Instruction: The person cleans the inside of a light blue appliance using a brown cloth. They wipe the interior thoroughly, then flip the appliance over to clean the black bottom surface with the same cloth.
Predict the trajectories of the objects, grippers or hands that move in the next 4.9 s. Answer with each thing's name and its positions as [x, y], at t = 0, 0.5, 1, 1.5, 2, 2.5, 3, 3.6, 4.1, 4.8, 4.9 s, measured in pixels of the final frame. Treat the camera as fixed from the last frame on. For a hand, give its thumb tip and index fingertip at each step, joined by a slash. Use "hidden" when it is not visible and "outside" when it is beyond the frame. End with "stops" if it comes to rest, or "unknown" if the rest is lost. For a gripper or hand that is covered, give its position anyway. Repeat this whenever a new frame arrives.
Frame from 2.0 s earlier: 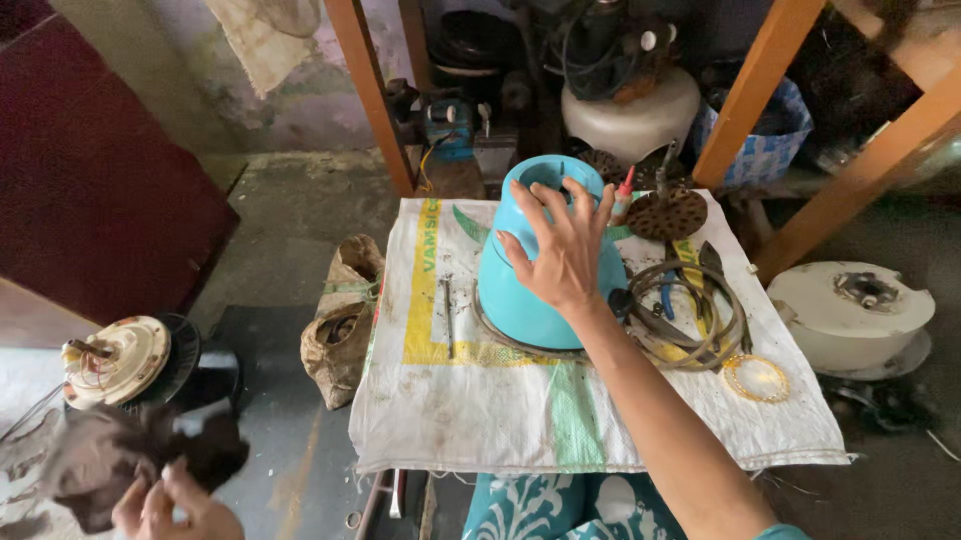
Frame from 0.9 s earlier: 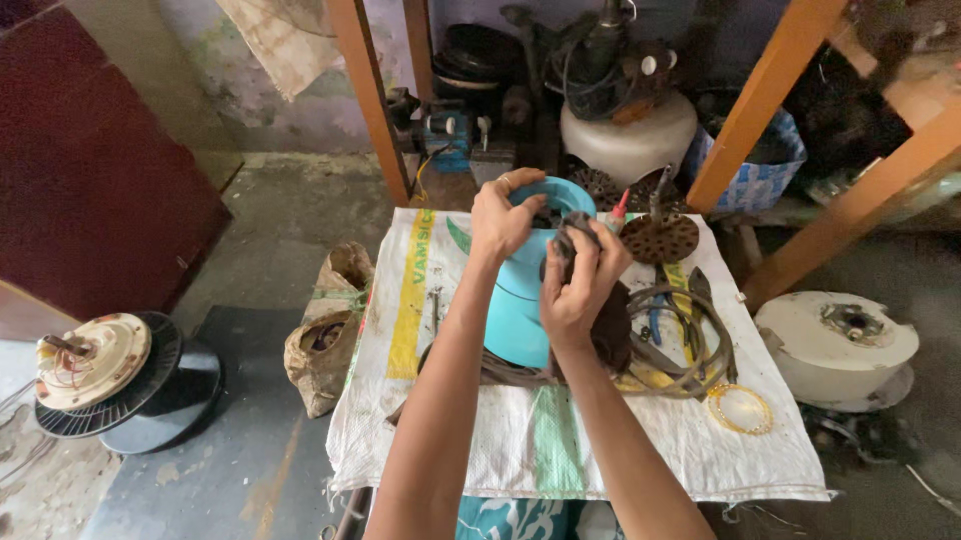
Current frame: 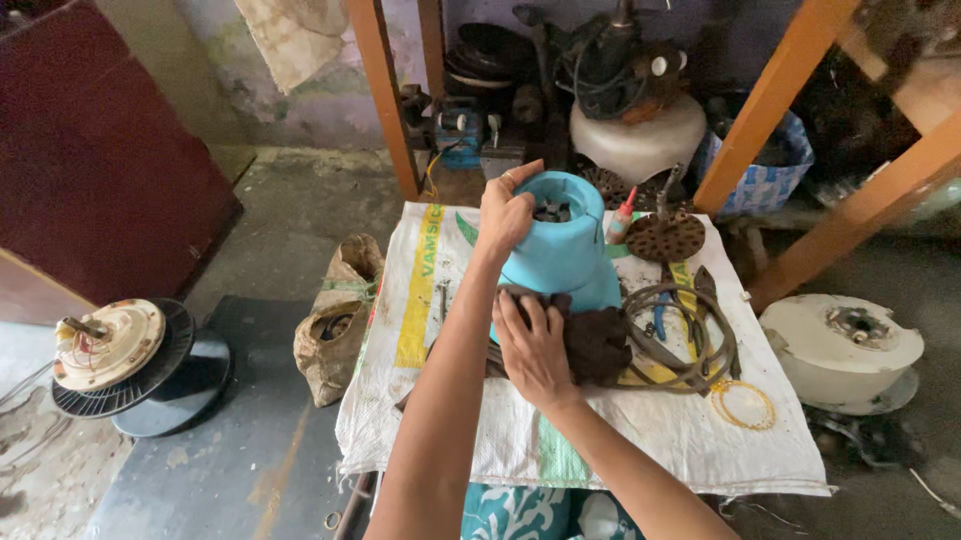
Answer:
light blue mixer base: [553, 262] [552, 266] [550, 265] [550, 262] [543, 287] [538, 280] [542, 284] stops
brown cloth: [583, 341] [597, 349] [585, 340] [575, 344] [593, 311] [572, 341] [594, 318] [589, 331] [576, 342] [603, 319] [598, 323]
left hand: [525, 203]/[537, 163] [524, 197]/[523, 164] [525, 198]/[525, 162] [522, 207]/[525, 165] [520, 246]/[519, 185] [517, 253]/[519, 193] [512, 263]/[514, 201] [517, 259]/[521, 201] [518, 262]/[521, 204] stops
right hand: [512, 331]/[502, 298] [628, 309]/[630, 279] [600, 258]/[611, 243] [590, 340]/[593, 302] [570, 213]/[561, 179] [592, 270]/[599, 237] [571, 229]/[559, 196] [586, 237]/[583, 212] [596, 262]/[604, 251] [580, 225]/[574, 205] [584, 231]/[585, 213]

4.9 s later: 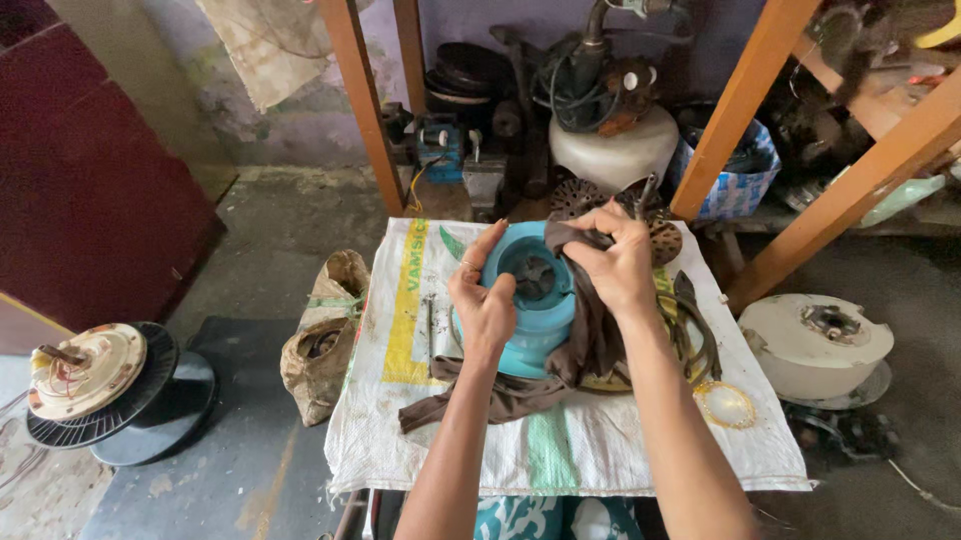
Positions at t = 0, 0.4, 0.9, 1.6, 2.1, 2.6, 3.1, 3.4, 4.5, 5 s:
light blue mixer base: [533, 301] [532, 300] [537, 297] [538, 294] [540, 289] [530, 284] [531, 278] [523, 278] [522, 283] [534, 279]
brown cloth: [586, 333] [566, 355] [597, 367] [584, 369] [588, 359] [561, 379] [569, 367] [556, 366] [548, 327] [589, 352]
left hand: [503, 281]/[503, 226] [502, 279]/[501, 225] [505, 275]/[505, 219] [508, 268]/[508, 215] [513, 251]/[512, 202] [506, 228]/[508, 192] [494, 208]/[505, 186] [491, 206]/[502, 185] [461, 194]/[463, 178] [511, 204]/[504, 186]
right hand: [568, 244]/[568, 227] [577, 290]/[583, 273] [611, 286]/[614, 269] [596, 305]/[586, 280] [592, 281]/[581, 257] [542, 275]/[533, 252] [553, 258]/[535, 245] [545, 258]/[522, 242] [510, 222]/[496, 216] [596, 256]/[594, 239]

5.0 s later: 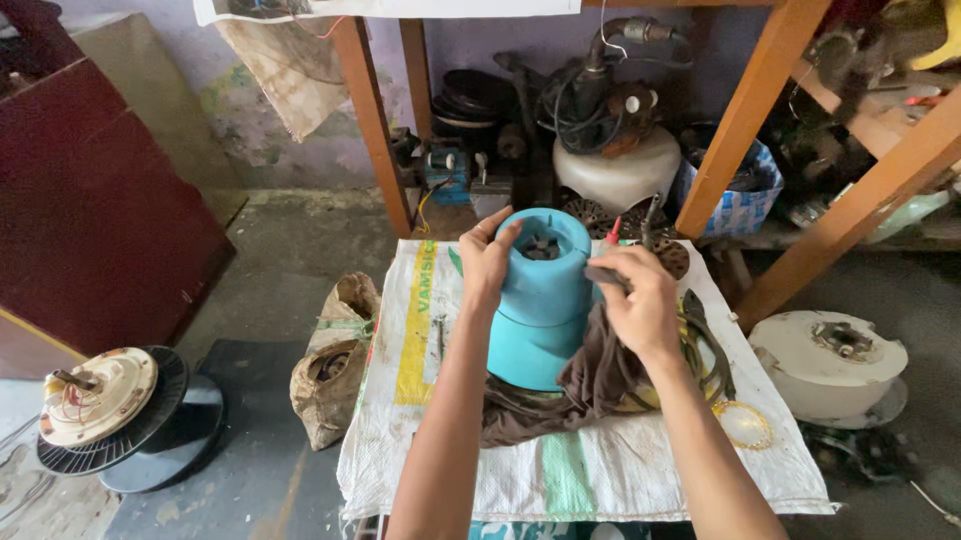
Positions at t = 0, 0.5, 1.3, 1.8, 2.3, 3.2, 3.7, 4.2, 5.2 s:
light blue mixer base: [541, 300] [546, 311] [538, 323] [531, 325] [541, 316] [542, 324] stops
brown cloth: [598, 372] [635, 317] [564, 390] [568, 390] [608, 340] [588, 424] stops
left hand: [517, 226]/[510, 209] [497, 260]/[508, 242] [508, 259]/[513, 249] [503, 266]/[509, 253] [497, 269]/[505, 252] [494, 280]/[505, 262] stops
right hand: [602, 276]/[600, 261] [674, 241]/[706, 212] [556, 314]/[535, 308] [563, 326]/[540, 324] [630, 256]/[616, 227] [526, 350]/[573, 302] [521, 346]/[576, 305] [522, 344]/[560, 291] [515, 343]/[565, 306]

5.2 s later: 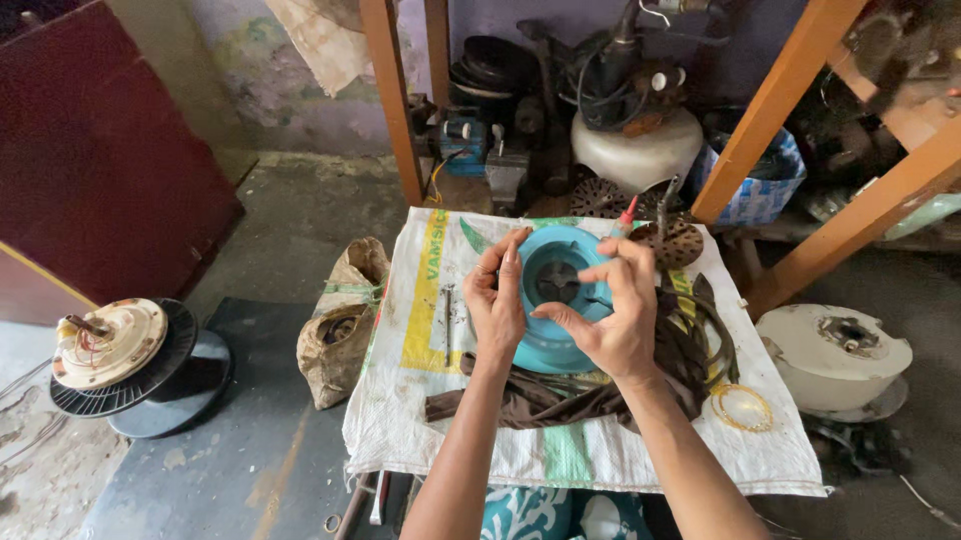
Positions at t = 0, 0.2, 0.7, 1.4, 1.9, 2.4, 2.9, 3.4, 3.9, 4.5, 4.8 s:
brown cloth: [605, 399] [605, 399] [605, 399] [615, 401] [632, 390] [618, 377] [578, 410] [579, 392] [573, 399] [569, 405] [570, 389]
left hand: [512, 252]/[523, 234] [513, 251]/[523, 234] [512, 255]/[523, 236] [520, 244]/[529, 226] [514, 245]/[526, 227] [519, 250]/[530, 232] [534, 251]/[531, 234] [533, 249]/[532, 231] [516, 255]/[517, 233] [521, 255]/[524, 236] [523, 261]/[525, 241]
right hand: [535, 313]/[588, 280] [534, 312]/[570, 253] [643, 284]/[636, 273] [624, 371]/[633, 346] [657, 348]/[655, 343] [603, 295]/[604, 285] [536, 352]/[517, 248] [603, 349]/[558, 277] [508, 309]/[538, 235] [498, 371]/[543, 282] [598, 345]/[570, 301]

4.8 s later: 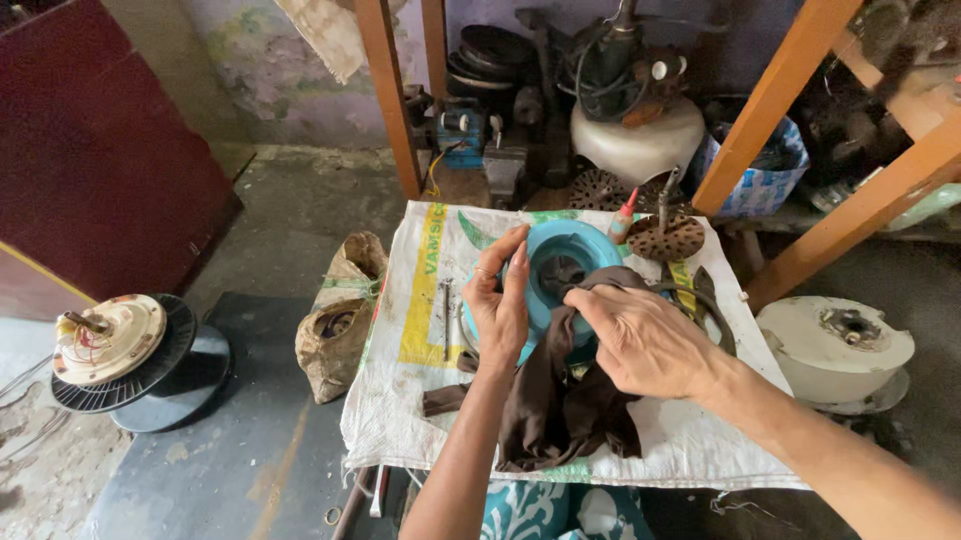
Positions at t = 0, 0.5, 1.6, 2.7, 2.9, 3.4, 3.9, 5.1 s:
brown cloth: [568, 384] [640, 357] [652, 353] [607, 334] [590, 343] [604, 326] [611, 321] [585, 343]
right hand: [596, 339]/[568, 295] [713, 276]/[737, 250] [754, 293]/[703, 270] [561, 343]/[557, 320] [612, 331]/[604, 322] [616, 294]/[599, 273] [564, 328]/[563, 320] [599, 320]/[593, 322]

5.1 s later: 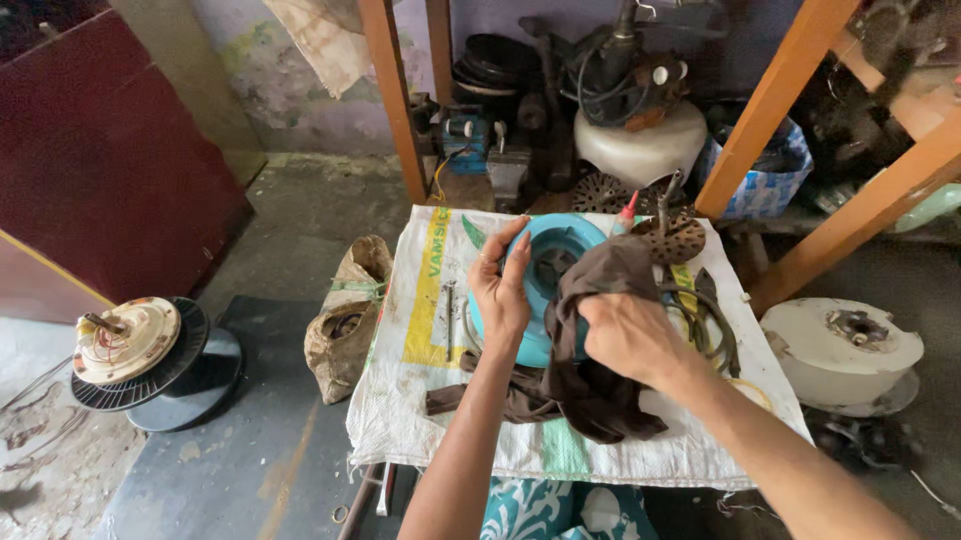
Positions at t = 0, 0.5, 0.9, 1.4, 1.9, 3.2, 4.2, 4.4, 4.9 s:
brown cloth: [586, 342] [588, 338] [637, 332] [641, 348] [618, 343] [609, 349] [605, 343] stops
left hand: [525, 242]/[525, 222] [526, 242]/[527, 222] [528, 241]/[529, 221] [529, 244]/[528, 224] [531, 239]/[529, 220] [519, 247]/[521, 226] [519, 253]/[524, 231] [520, 255]/[523, 232] [516, 261]/[520, 236]
right hand: [599, 319]/[593, 322] [571, 289]/[565, 280] [745, 237]/[704, 214] [669, 241]/[656, 226] [595, 260]/[579, 245] [613, 285]/[577, 261] [472, 304]/[526, 287] [471, 305]/[515, 275] [467, 286]/[511, 281]

